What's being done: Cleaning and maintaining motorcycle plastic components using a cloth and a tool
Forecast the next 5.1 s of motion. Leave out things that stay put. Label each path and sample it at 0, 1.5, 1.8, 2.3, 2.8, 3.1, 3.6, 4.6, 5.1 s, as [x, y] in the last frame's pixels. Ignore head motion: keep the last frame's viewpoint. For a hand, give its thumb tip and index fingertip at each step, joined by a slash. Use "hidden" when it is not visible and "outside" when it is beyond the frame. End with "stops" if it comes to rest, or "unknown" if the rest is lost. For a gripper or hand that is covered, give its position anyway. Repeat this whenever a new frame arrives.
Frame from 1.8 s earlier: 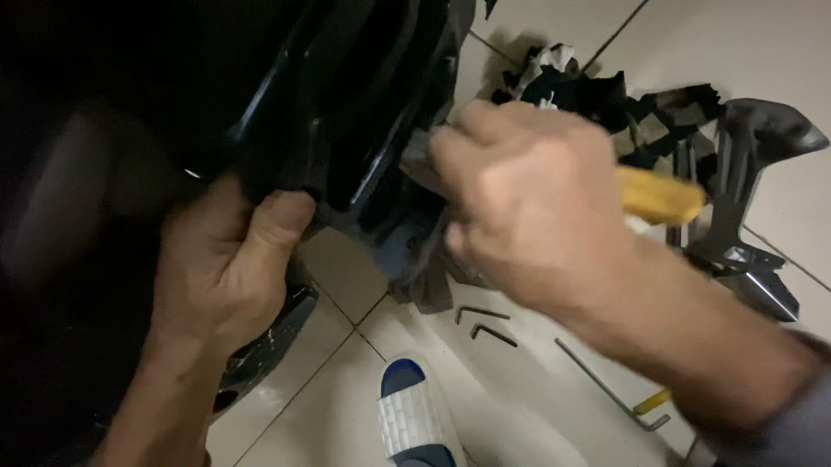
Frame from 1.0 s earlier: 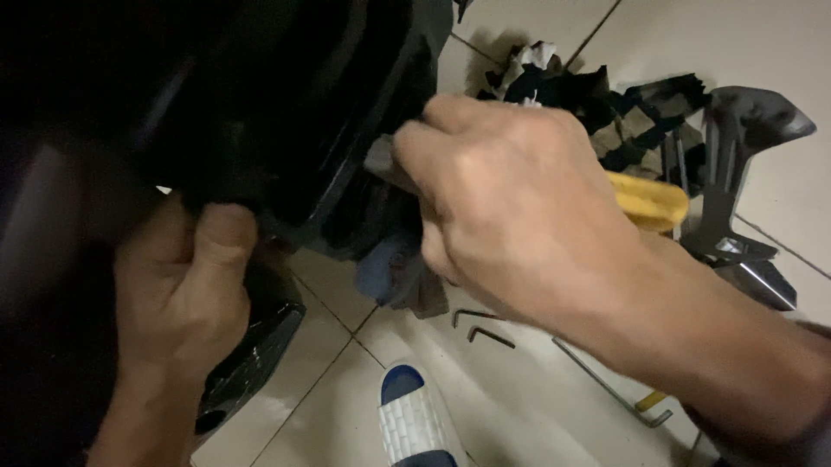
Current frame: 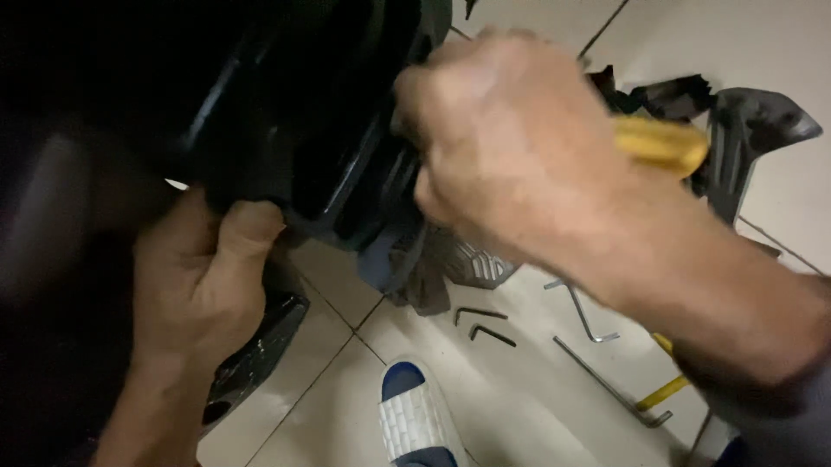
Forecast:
grey cleaning cloth: [404, 125] [410, 160] [398, 155] [405, 174] [401, 155] [409, 193] [445, 176] [469, 124] [446, 113]
yellow-handled flat screwdriver: [636, 140] [643, 224] [627, 204] [655, 218] [650, 197] [649, 258] [659, 206] [675, 123] [618, 96]
left hand: [266, 209]/[268, 186] [266, 209]/[265, 199] [263, 210]/[264, 205] [263, 207]/[265, 176] [267, 208]/[273, 209] [261, 209]/[269, 186] [257, 213]/[253, 185] [229, 204]/[248, 215] [245, 211]/[255, 187]
right hand: [474, 128]/[449, 148] [462, 202]/[462, 199] [453, 168]/[447, 189] [476, 209]/[475, 216] [475, 197]/[463, 193] [483, 231]/[451, 247] [473, 129]/[408, 140] [529, 126]/[502, 104] [506, 116]/[468, 115]

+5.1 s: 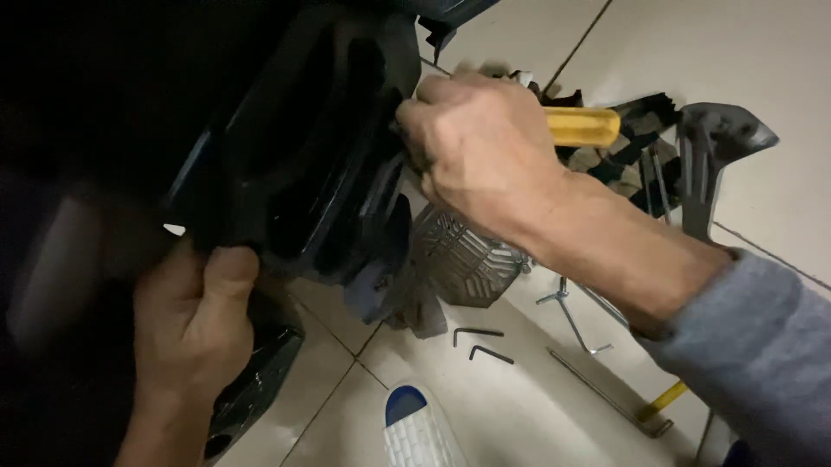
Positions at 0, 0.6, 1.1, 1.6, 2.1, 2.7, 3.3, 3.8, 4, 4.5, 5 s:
grey cleaning cloth: [414, 149] [435, 146] [436, 164] [445, 158] [427, 149] [454, 158] [428, 158] [443, 159] [450, 163] [426, 168] [420, 162]
yellow-handled flat screwdriver: [564, 126] [609, 119] [601, 112] [602, 107] [603, 102] [661, 147] [592, 125] [640, 139] [658, 150] [597, 139] [597, 159]
left hand: [237, 250]/[246, 227] [241, 249]/[250, 224] [236, 250]/[245, 219] [228, 246]/[248, 246] [228, 251]/[239, 225] [230, 241]/[243, 210] [244, 252]/[252, 237] [246, 255]/[252, 230] [238, 252]/[241, 220] [241, 251]/[250, 226] [250, 255]/[258, 231]
right hand: [468, 148]/[434, 150] [485, 143]/[457, 124] [473, 118]/[433, 109] [452, 125]/[450, 102] [474, 152]/[464, 121] [494, 116]/[474, 108] [430, 121]/[454, 124] [492, 124]/[441, 109] [483, 120]/[454, 121] [438, 134]/[437, 128] [482, 151]/[448, 142]

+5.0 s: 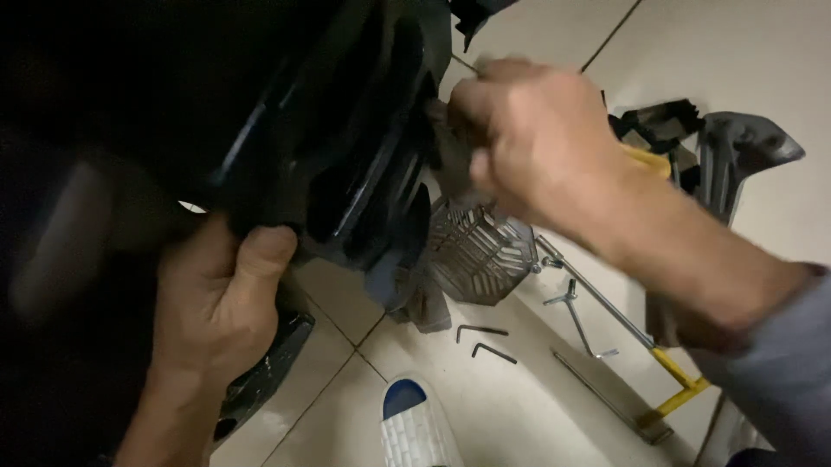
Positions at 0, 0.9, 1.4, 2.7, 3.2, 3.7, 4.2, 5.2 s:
grey cleaning cloth: [452, 153] [456, 163] [458, 163] [462, 187] [495, 173] [463, 177] [472, 160] [446, 137]
yellow-handled flat screwdriver: [639, 161] [642, 142] hidden [532, 200] [613, 192] hidden hidden hidden
left hand: [276, 235]/[281, 212] [272, 234]/[280, 212] [270, 235]/[278, 221] [278, 237]/[276, 255] [267, 236]/[266, 239] [274, 238]/[274, 234] [252, 226]/[261, 222] [280, 233]/[281, 223]
right hand: [517, 146]/[483, 133] [433, 166]/[484, 139] [516, 165]/[493, 185] [459, 152]/[433, 148] [508, 146]/[507, 147] [485, 126]/[472, 131] [532, 136]/[472, 150] [494, 151]/[455, 92]

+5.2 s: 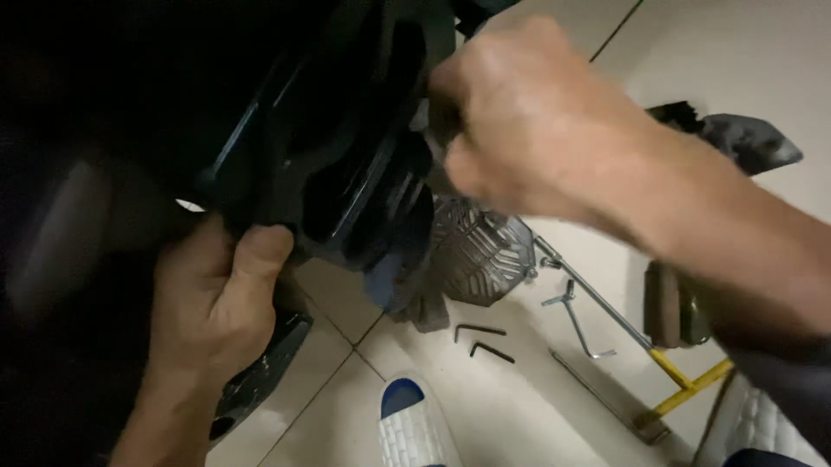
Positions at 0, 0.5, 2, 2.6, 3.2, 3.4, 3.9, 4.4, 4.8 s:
grey cleaning cloth: [440, 135] [467, 150] [473, 151] [478, 154] [451, 169] [461, 174] [487, 150] [466, 152] [471, 150]
yellow-handled flat screwdriver: hidden hidden outside [709, 120] [624, 111] [635, 108] [660, 114] [690, 122] [682, 164]
left hand: [271, 232]/[272, 222] [241, 223]/[253, 199] [199, 243]/[183, 296] [242, 223]/[248, 199] [248, 230]/[243, 185] [255, 235]/[254, 196] [243, 229]/[245, 201] [262, 234]/[269, 217] [249, 235]/[248, 207]
right hand: [488, 149]/[449, 89] [503, 108]/[481, 121] [494, 95]/[464, 113] [522, 101]/[496, 111] [450, 118]/[469, 113] [472, 114]/[472, 109] [533, 119]/[479, 125] [508, 111]/[489, 117] [512, 129]/[494, 122]

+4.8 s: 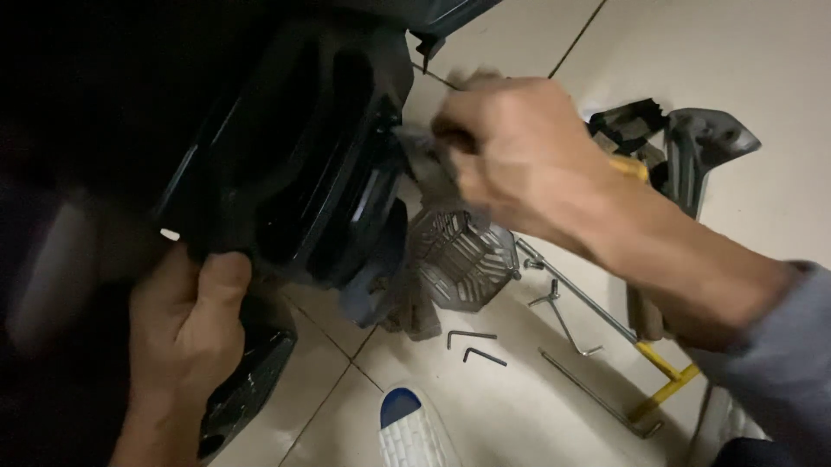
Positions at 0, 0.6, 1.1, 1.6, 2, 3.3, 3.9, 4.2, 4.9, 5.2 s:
grey cleaning cloth: [431, 166] [418, 149] [416, 176] [426, 182] [495, 387] outside hidden hidden outside outside
yellow-handled flat screwdriver: [623, 166] [632, 166] [641, 166] [656, 323] outside hidden hidden hidden hidden hidden
left hand: [231, 259]/[232, 233] [219, 255]/[228, 278] [241, 258]/[254, 262] [254, 260]/[261, 259] [243, 275]/[229, 265] [86, 220]/[159, 224] [359, 425]/[326, 369] outside outside outside
right hand: [466, 144]/[450, 139] [452, 152]/[447, 172] [481, 154]/[442, 170] [476, 157]/[434, 146] outside outside unknown

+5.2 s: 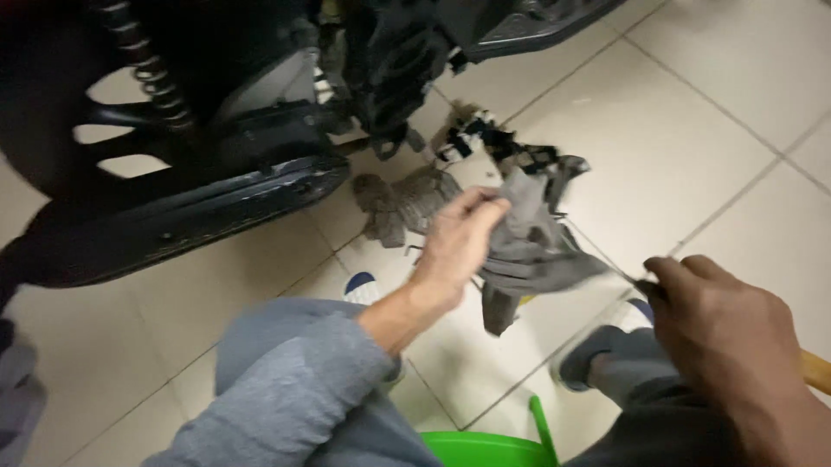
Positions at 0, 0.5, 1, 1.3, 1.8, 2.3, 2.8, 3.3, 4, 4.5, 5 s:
grey cleaning cloth: [530, 249] [535, 255] [572, 237] [556, 271] [541, 234] [539, 264] [572, 247] [523, 238] [576, 257] [555, 256] [554, 180]
yellow-handled flat screwdriver: [727, 324] [636, 285] [677, 271] [666, 273] [667, 287] [666, 280] [692, 277] [658, 310] [619, 347] [604, 349] [581, 240]
left hand: [504, 205]/[512, 206] [546, 213]/[551, 204] [576, 274]/[562, 210] [574, 234]/[569, 222] [536, 176]/[543, 160] [567, 216]/[546, 202] [543, 253]/[528, 225] [552, 220]/[551, 198] [579, 273]/[558, 261] [583, 263]/[585, 245] [555, 205]/[549, 157]
right hand: [651, 292]/[651, 274] [586, 233]/[577, 243] [613, 228]/[611, 217] [605, 244]/[599, 222] [601, 257]/[600, 226] [591, 247]/[594, 239] [624, 231]/[627, 229] [565, 297]/[584, 219] [563, 276]/[577, 241] [576, 291]/[580, 249] [563, 208]/[554, 214]

